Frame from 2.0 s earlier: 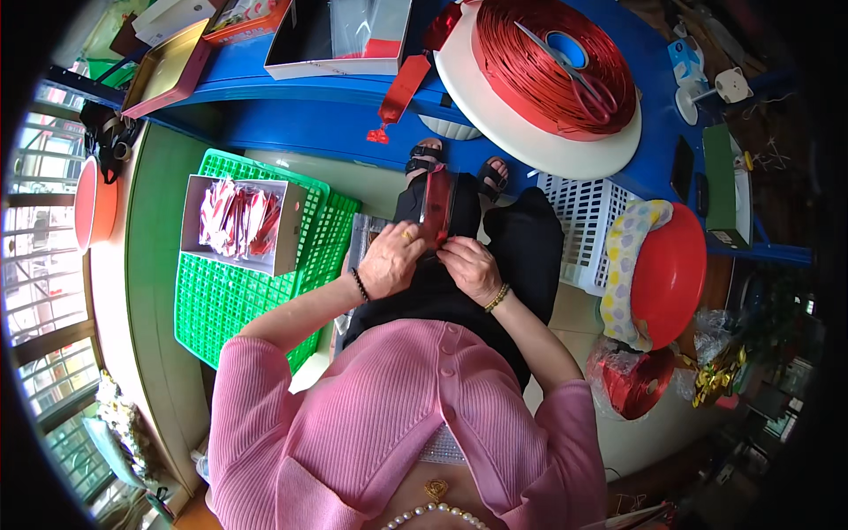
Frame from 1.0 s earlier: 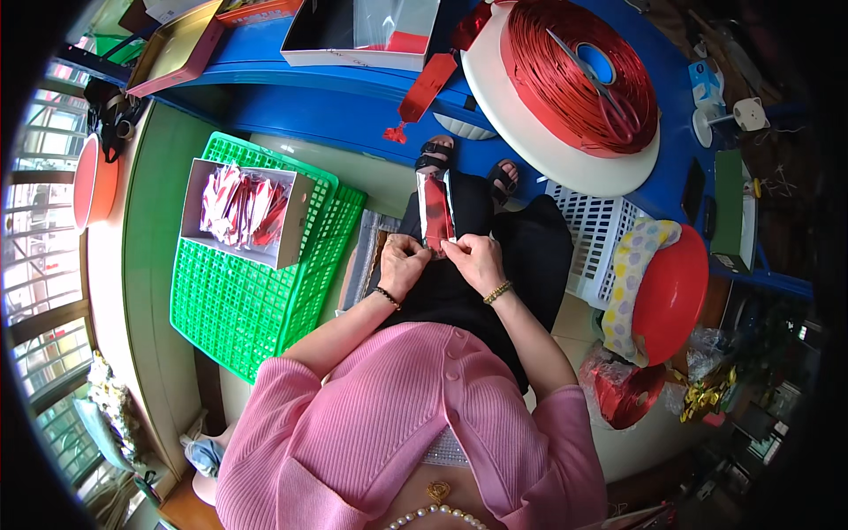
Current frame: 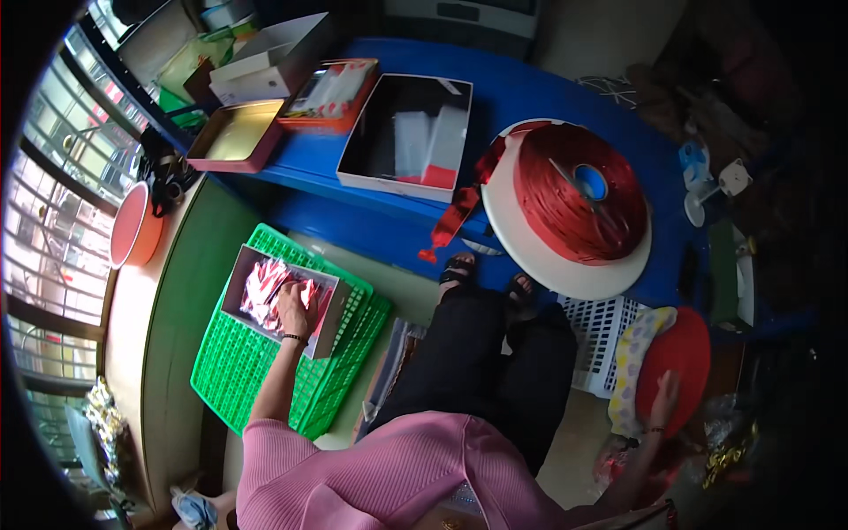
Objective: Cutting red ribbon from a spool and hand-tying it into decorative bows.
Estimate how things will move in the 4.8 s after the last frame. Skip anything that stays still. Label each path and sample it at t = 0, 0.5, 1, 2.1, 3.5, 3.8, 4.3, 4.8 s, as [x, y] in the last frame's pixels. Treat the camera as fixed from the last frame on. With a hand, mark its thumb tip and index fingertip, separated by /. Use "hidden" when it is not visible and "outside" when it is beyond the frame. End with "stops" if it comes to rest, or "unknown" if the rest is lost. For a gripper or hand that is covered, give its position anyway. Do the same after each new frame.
red-handled scissors: [591, 207] [591, 207] [590, 205] [548, 161] [612, 191] [615, 186] [620, 191] [565, 327]
left hand: [316, 295]/[306, 288] [448, 230]/[445, 237] [423, 273]/[413, 278] [317, 370]/[316, 363] [479, 232]/[468, 225] [462, 239]/[451, 241] [454, 254]/[451, 251] [458, 252]/[462, 255]
right hand: [668, 376]/[668, 370] [686, 363]/[695, 349] [613, 224]/[615, 212] [667, 334]/[673, 333] [630, 213]/[633, 194] [631, 210]/[637, 190] [636, 217]/[640, 212] [559, 335]/[559, 331]

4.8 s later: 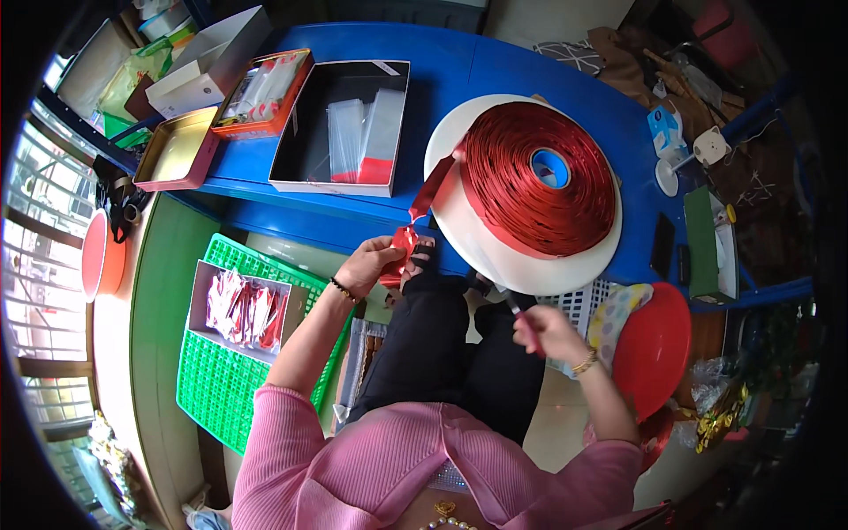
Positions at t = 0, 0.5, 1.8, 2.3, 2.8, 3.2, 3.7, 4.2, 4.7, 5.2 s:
red-handled scissors: [523, 322] [443, 291] [566, 188] stops
length of red ribbon: hidden hidden [385, 261] [419, 299] [437, 307] [404, 235] [334, 213] [413, 254] [304, 219] [370, 225]
left hand: [403, 250]/[408, 253] [403, 255]/[409, 260] [370, 217]/[386, 216] [406, 298]/[418, 238] [458, 303]/[454, 325] [419, 236]/[439, 284] [299, 170]/[362, 191] [432, 262]/[435, 268] [248, 146]/[298, 163] [385, 225]/[407, 231]
right hand: [519, 329]/[519, 323] [450, 317]/[456, 316] [400, 311]/[410, 303] [439, 294]/[440, 288] [454, 290]/[467, 272] [393, 360]/[394, 276] [405, 325]/[409, 309] [420, 271]/[426, 227] [399, 332]/[395, 321] [397, 288]/[391, 209]

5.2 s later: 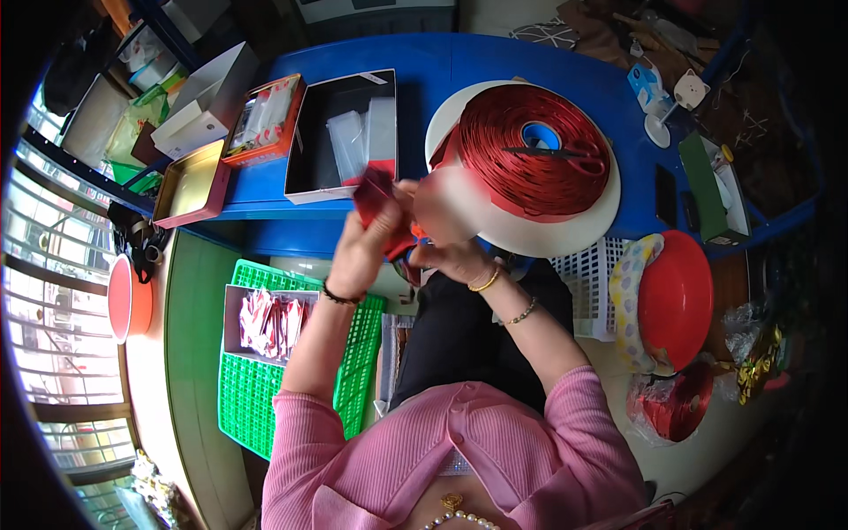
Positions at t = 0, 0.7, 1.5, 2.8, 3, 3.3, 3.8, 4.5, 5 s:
length of red ribbon: [382, 209] [382, 216] [350, 201] [422, 263] [443, 295] [457, 326] [452, 346] [448, 338] [447, 334]
left hand: [393, 204]/[414, 210] [376, 212]/[395, 203] [317, 200]/[364, 193] [443, 274]/[444, 278] [453, 297]/[456, 316] [466, 332]/[473, 344] [454, 343]/[464, 333] [454, 329]/[462, 324] [451, 326]/[461, 323]
right hand: [413, 259]/[398, 195] [413, 230]/[402, 215] [418, 257]/[415, 243] [463, 269]/[464, 240] [455, 292]/[454, 268] [454, 314]/[450, 304] [455, 335]/[455, 314] [462, 325]/[461, 321] [460, 308]/[462, 307]

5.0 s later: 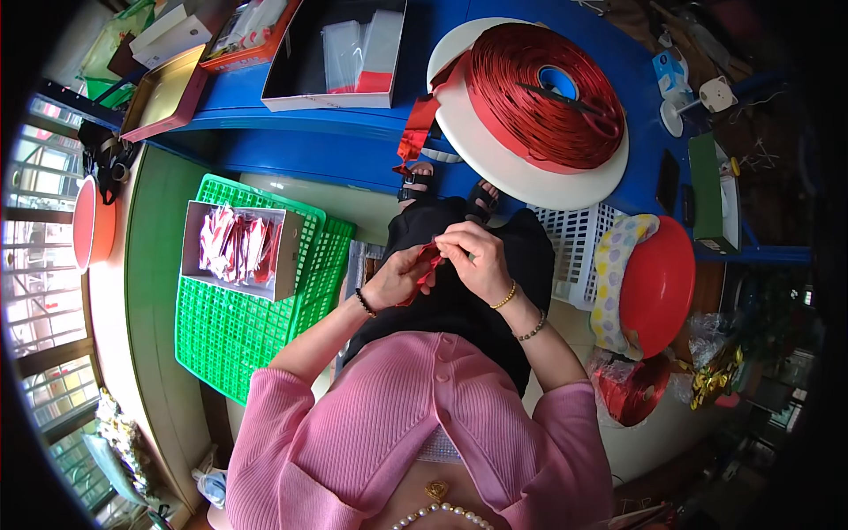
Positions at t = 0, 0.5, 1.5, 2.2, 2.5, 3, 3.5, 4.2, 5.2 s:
length of red ribbon: [423, 272] [423, 250] [433, 283] [412, 248] [418, 238] [415, 242] [412, 194] [447, 213] [433, 243]
clear plastic sleeve: hidden hidden hidden hidden hidden hidden hidden [340, 44] [419, 247]
left hand: [427, 264]/[438, 262] [423, 246]/[423, 221] [440, 273]/[450, 281] [414, 230]/[425, 235] [414, 221]/[427, 222] [399, 200]/[411, 198] [397, 164]/[400, 156] [361, 58]/[348, 59] [417, 223]/[418, 223]
right hand: [441, 245]/[444, 244] [428, 222]/[432, 227] [442, 257]/[443, 241] [425, 265]/[433, 242] [425, 257]/[420, 257] [419, 260]/[429, 254] [418, 223]/[426, 222] [447, 226]/[455, 225] [433, 244]/[432, 243]

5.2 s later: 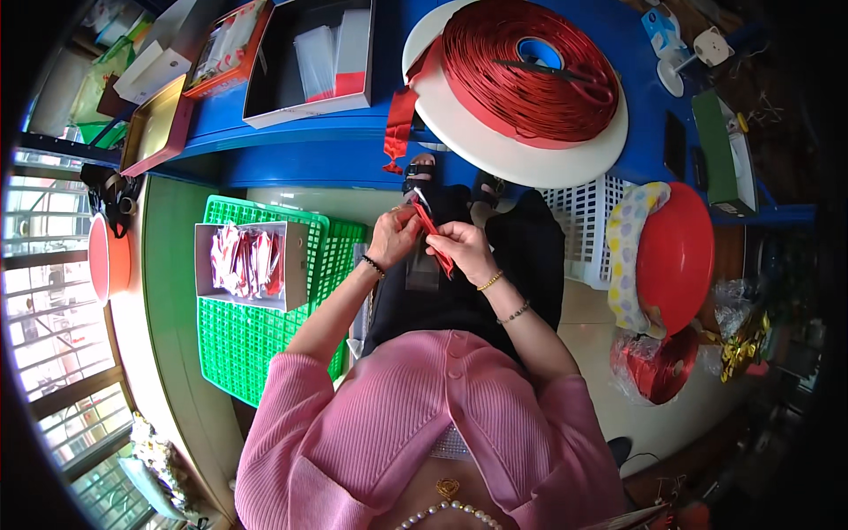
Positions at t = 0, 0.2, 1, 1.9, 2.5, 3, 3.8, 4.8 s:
length of red ribbon: [433, 236] [429, 241] [458, 260] [451, 254] [445, 244] [444, 246] [420, 226] [423, 226]
clear plastic sleeve: [420, 241] [422, 251] [420, 229] [418, 224] [422, 215] [425, 210] [410, 204] [416, 218]
left hand: [416, 217]/[418, 216] [403, 222]/[402, 223] [413, 223]/[413, 231] [404, 216]/[410, 223] [419, 218]/[423, 231] [430, 209]/[439, 206] [428, 214]/[443, 217] [418, 217]/[437, 221]
right hand: [433, 237]/[432, 236] [428, 240]/[427, 240] [471, 279]/[476, 277] [463, 274]/[470, 272] [456, 265]/[462, 263] [444, 259]/[450, 255] [446, 261]/[439, 248] [450, 254]/[449, 232]

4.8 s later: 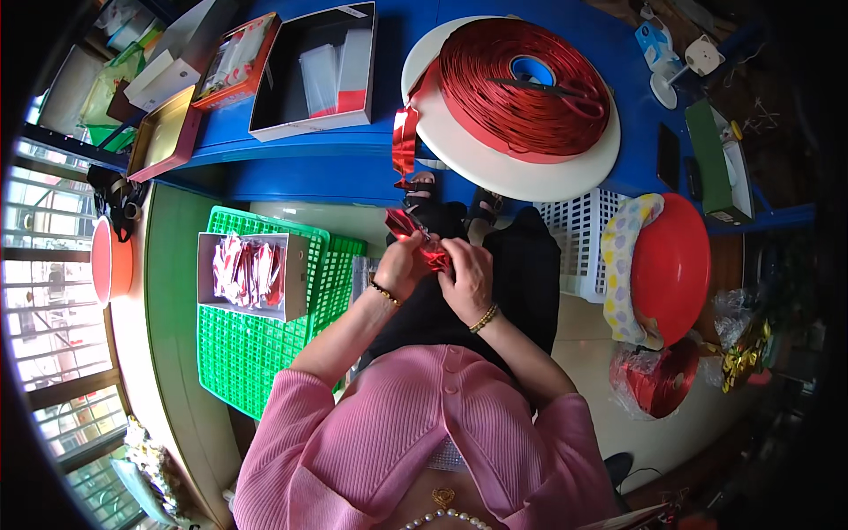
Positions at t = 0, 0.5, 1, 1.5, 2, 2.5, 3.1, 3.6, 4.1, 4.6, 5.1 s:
length of red ribbon: [420, 241] [419, 237] [425, 243] [419, 238] [426, 236] [434, 236] [432, 232] [433, 233] stops
clear plastic sleeve: [413, 233] [427, 248] [427, 247] [421, 243] [427, 241] [434, 239] [432, 236] [434, 240] [433, 234] [436, 234] [440, 238]
left hand: [416, 232]/[433, 237] [419, 227]/[434, 235] [425, 241]/[427, 263] [424, 271]/[426, 278] [431, 270]/[432, 278] [432, 269]/[433, 277] [433, 267]/[434, 271] [432, 268]/[433, 273] [434, 267]/[433, 273] [436, 265]/[436, 271] [437, 276]/[438, 271]
right hand: [445, 269]/[444, 247] [468, 273]/[468, 262] [435, 288]/[436, 277] [430, 298]/[439, 284] [481, 284]/[492, 287] [446, 297]/[452, 287] [437, 293]/[444, 285] [533, 267]/[542, 270] [436, 290]/[442, 286] [448, 292]/[455, 281] [478, 278]/[486, 280]

